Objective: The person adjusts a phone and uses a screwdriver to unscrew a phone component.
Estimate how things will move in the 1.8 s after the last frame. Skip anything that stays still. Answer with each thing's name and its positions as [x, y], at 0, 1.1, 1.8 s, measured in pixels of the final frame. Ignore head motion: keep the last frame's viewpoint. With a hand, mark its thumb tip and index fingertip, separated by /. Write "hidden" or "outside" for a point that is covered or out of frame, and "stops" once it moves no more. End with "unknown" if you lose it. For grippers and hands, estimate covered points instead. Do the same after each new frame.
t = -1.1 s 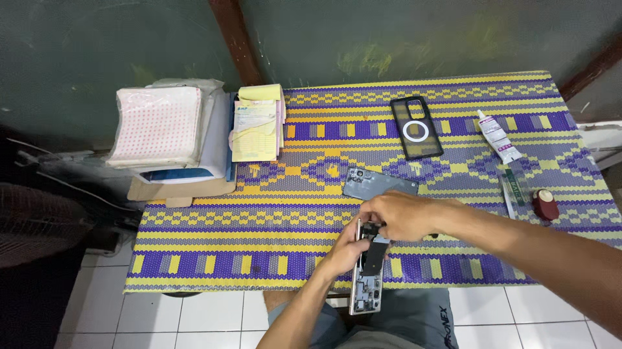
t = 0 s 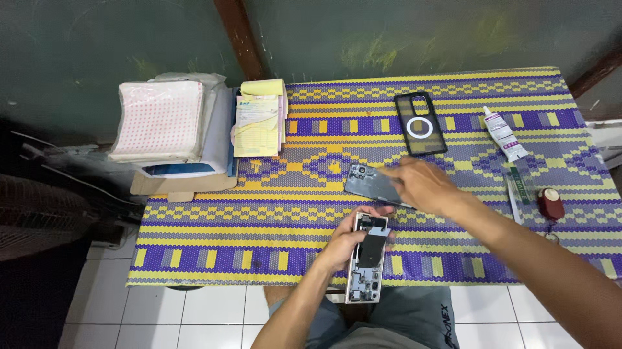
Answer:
left hand: [376, 245]/[382, 222] [369, 232]/[370, 225] [368, 238]/[375, 227]
right hand: [399, 187]/[383, 180] [387, 245]/[372, 229] [400, 251]/[391, 251]

